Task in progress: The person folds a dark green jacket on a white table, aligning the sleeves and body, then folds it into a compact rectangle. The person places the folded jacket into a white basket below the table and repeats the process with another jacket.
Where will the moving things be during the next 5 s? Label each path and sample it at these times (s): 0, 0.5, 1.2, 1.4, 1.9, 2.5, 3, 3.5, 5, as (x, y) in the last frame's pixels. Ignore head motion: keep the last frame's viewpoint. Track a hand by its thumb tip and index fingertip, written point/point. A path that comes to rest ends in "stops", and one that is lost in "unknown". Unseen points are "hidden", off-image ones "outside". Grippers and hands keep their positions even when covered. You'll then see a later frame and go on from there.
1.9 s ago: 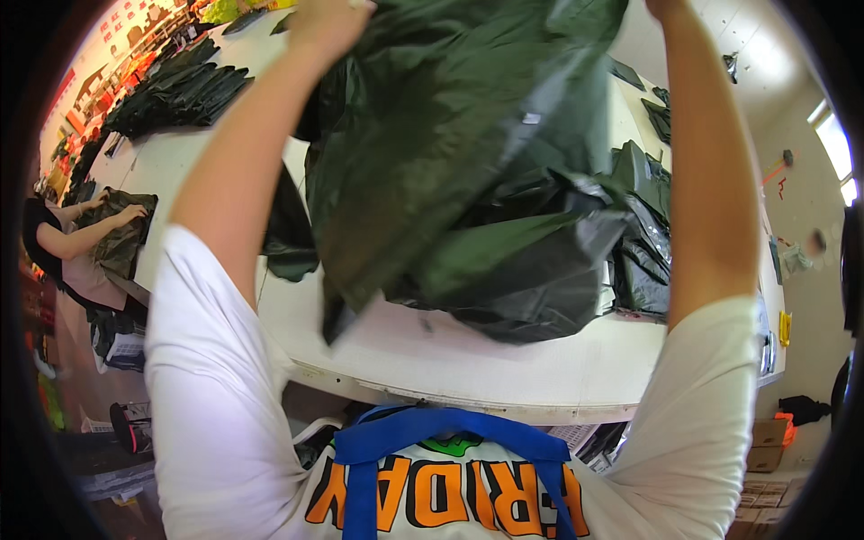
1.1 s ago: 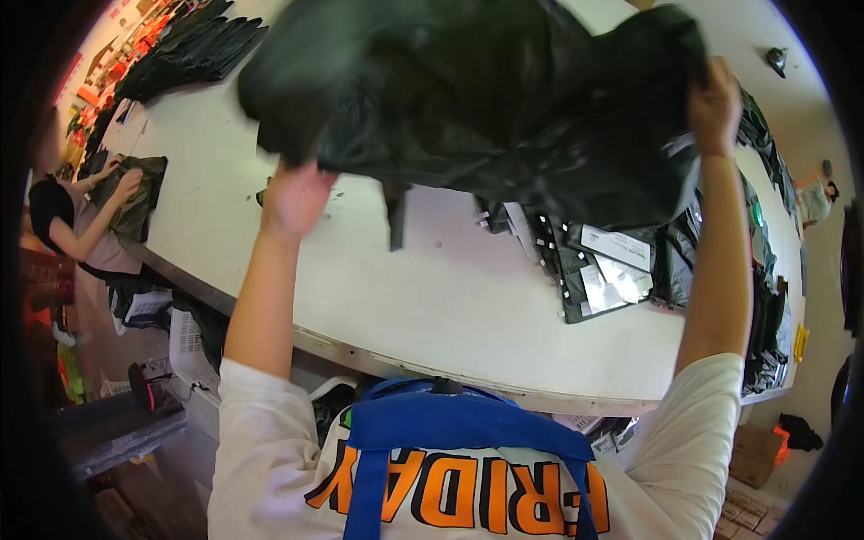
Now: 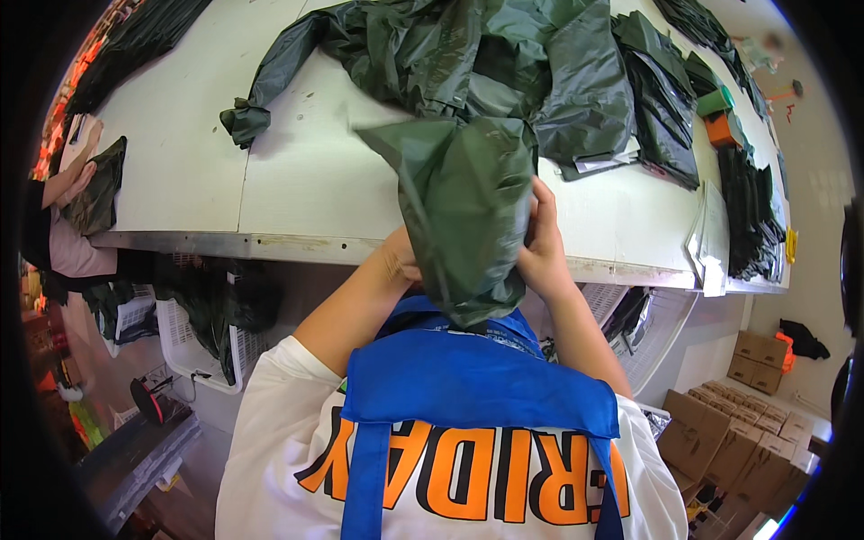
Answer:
dark green jacket: (486, 74) (523, 80) (514, 96) (514, 102) (521, 115) (534, 103) (538, 107) (518, 110) (518, 121)
left hand: (466, 211)/(487, 188) (515, 207)/(512, 168) (476, 294)/(458, 263) (436, 255)/(405, 213) (497, 268)/(505, 258) (470, 204)/(457, 170) (421, 201)/(435, 199) (387, 189)/(390, 187) (400, 192)/(434, 183)
right hand: (501, 231)/(522, 174) (538, 238)/(521, 203) (621, 234)/(616, 225) (609, 243)/(607, 236) (560, 287)/(572, 265) (600, 281)/(602, 268) (564, 309)/(563, 292) (648, 180)/(651, 165) (471, 190)/(471, 181)

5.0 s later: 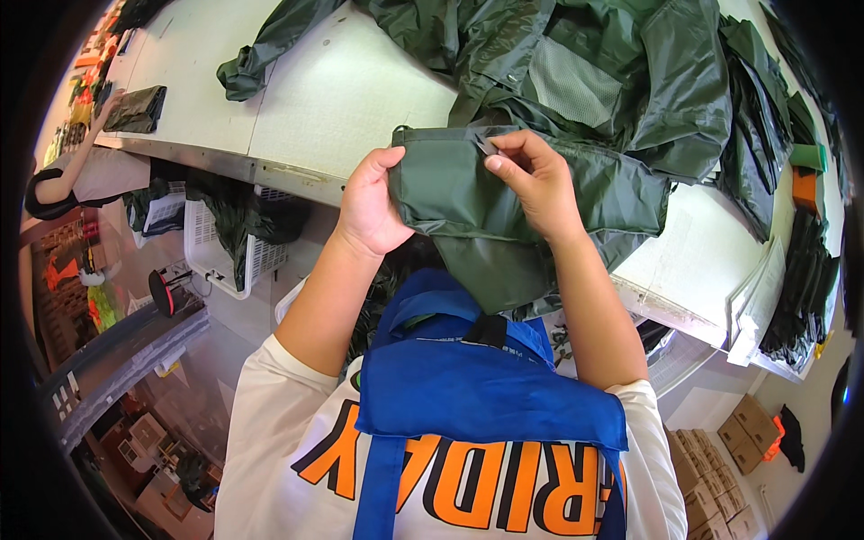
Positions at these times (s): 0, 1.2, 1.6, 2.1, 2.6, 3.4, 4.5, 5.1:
dark green jacket: (567, 88) (562, 80) (568, 100) (568, 97) (567, 95) (568, 85) (573, 74) (577, 60)
small metal thread snips: (497, 151) (507, 148) (688, 246) (690, 262) stops
left hand: (391, 147)/(439, 143) (416, 150)/(411, 137) (440, 204)/(452, 164) (419, 209)/(418, 201) (419, 198)/(388, 173) (546, 244)/(564, 207) (524, 233)/(527, 214) (528, 265)/(544, 236)
right hand: (486, 161)/(491, 149) (512, 162)/(518, 147) (682, 245)/(695, 245) (645, 237)/(648, 242) (526, 314)/(517, 280) (551, 304)/(576, 278) (584, 276)/(582, 234) (556, 226)/(571, 214)

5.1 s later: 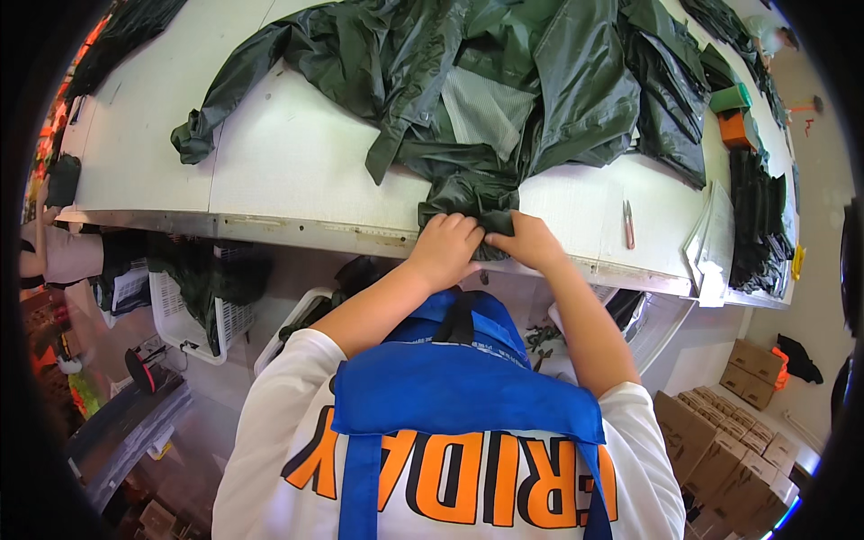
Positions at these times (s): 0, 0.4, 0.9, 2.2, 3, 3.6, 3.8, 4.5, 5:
dark green jacket: (486, 74) (479, 67) (511, 80) (524, 75) (495, 83) (500, 94) (499, 94) (507, 91) (500, 89)
left hand: (478, 264)/(486, 234) (472, 262)/(477, 239) (476, 232)/(473, 222) (458, 202)/(464, 179) (439, 191)/(447, 176) (519, 220)/(528, 201) (532, 219)/(525, 211) (432, 171)/(425, 173) (380, 200)/(370, 190)
right hand: (497, 224)/(508, 211) (560, 151)/(560, 148) (486, 257)/(488, 242) (487, 206)/(497, 201) (517, 202)/(521, 197) (560, 217)/(560, 188) (554, 225)/(550, 206) (577, 223)/(582, 218) (633, 232)/(642, 226)

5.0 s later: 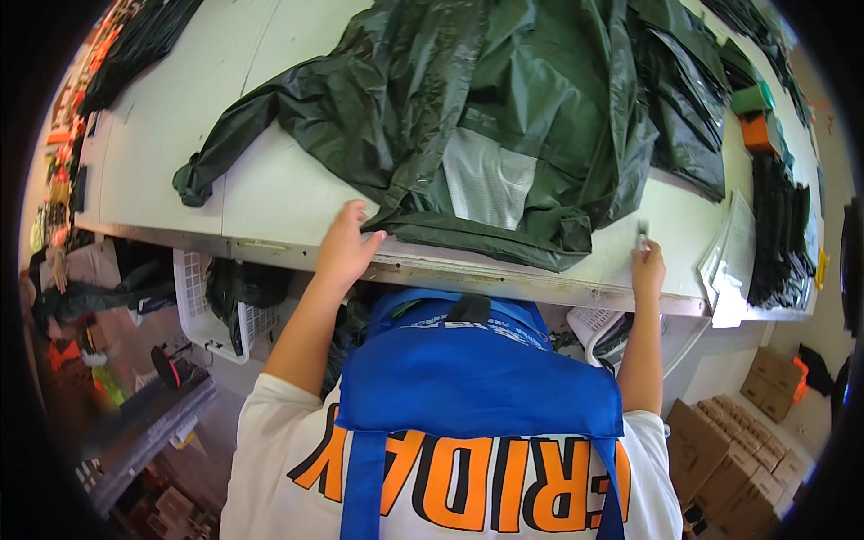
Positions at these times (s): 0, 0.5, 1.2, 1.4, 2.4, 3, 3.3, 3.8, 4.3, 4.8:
dark green jacket: (493, 108) (470, 109) (445, 122) (452, 127) (452, 140) (458, 145) (465, 136) (495, 139) (506, 150) (501, 149)
small metal thread snips: (643, 238) (498, 194) (437, 195) (459, 211) (473, 219) (457, 222) (563, 202) (590, 251) (578, 268) (561, 254)
left hand: (376, 228)/(366, 219) (375, 231)/(366, 231) (383, 252)/(372, 250) (399, 255)/(391, 260) (407, 270)/(401, 281) (414, 277)/(408, 282) (403, 273)/(402, 274) (551, 257)/(532, 217) (523, 264)/(522, 224) (519, 275)/(539, 231)
right hand: (644, 248)/(654, 242) (498, 208)/(494, 186) (438, 218)/(438, 185) (459, 230)/(461, 201) (472, 236)/(477, 213) (461, 237)/(467, 217) (546, 204)/(550, 196) (564, 258)/(563, 247) (556, 279)/(550, 267) (552, 267)/(567, 244)

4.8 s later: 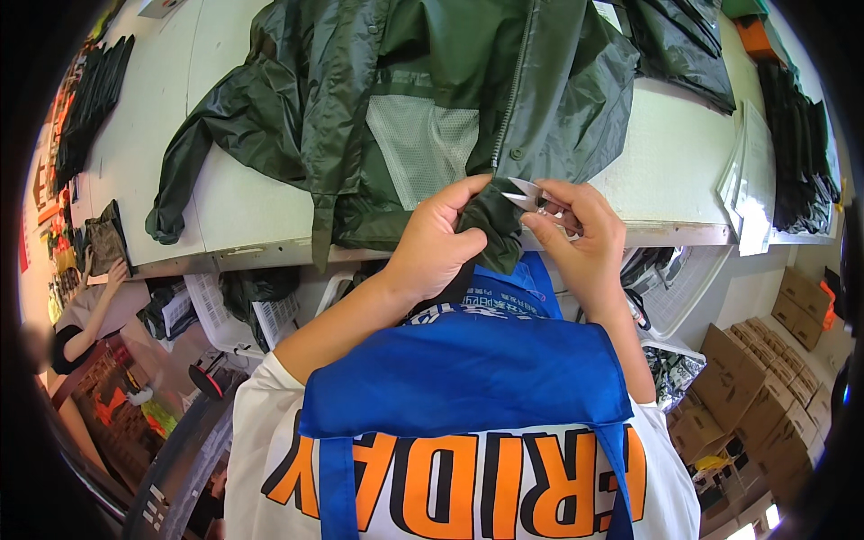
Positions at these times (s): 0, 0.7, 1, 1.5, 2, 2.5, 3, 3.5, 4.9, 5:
dark green jacket: (432, 88) (415, 92) (403, 57) (371, 38) (222, 127) (280, 110) (261, 165) (264, 154) (236, 155) (240, 152)
small metal thread snips: (537, 201) (548, 191) (566, 168) (597, 129) (291, 189) (390, 199) (395, 202) (333, 269) (360, 246) (348, 265)
left hand: (487, 236)/(505, 177) (481, 239)/(510, 196) (269, 142)/(239, 125) (186, 239)/(178, 238) (210, 308)/(211, 280) (284, 258)/(287, 228) (270, 291)/(306, 285) (276, 285)/(309, 277) (292, 305)/(268, 263) (294, 304)/(271, 263)
right hand: (527, 219)/(543, 187) (516, 213)/(545, 167) (644, 163)/(644, 146) (549, 138)/(555, 118) (276, 236)/(267, 200) (357, 227)/(351, 194) (380, 232)/(382, 184) (344, 291)/(336, 253) (365, 267)/(346, 217) (364, 276)/(329, 240)

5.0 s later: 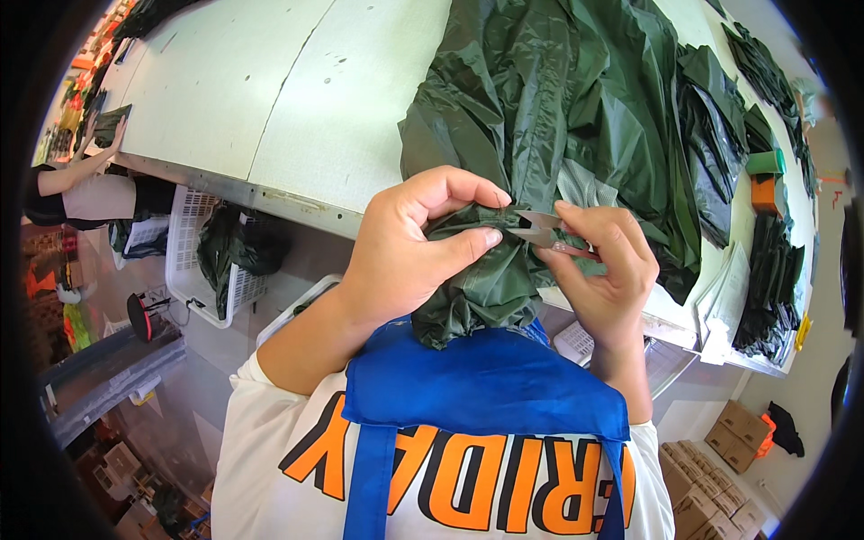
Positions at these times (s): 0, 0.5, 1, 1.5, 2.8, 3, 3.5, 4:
dark green jacket: (553, 121) (556, 128) (558, 130) (550, 141) (541, 149) (536, 148) (559, 134) (532, 139)
small metal thread snips: (551, 234) (548, 240) (581, 250) (577, 278) hidden hidden hidden hidden
left hand: (493, 243)/(498, 201) (499, 253)/(503, 211) (487, 254)/(494, 232) (458, 258)/(443, 268) (408, 283)/(415, 272) (495, 190)/(499, 156) (604, 101)/(579, 84) (425, 126)/(424, 113)
right hand: (546, 249)/(563, 210) (540, 255)/(558, 220) (525, 270)/(542, 217) (537, 300)/(556, 248) (647, 275)/(640, 272) (664, 229)/(663, 219) (605, 227)/(593, 201) (582, 278)/(576, 243)

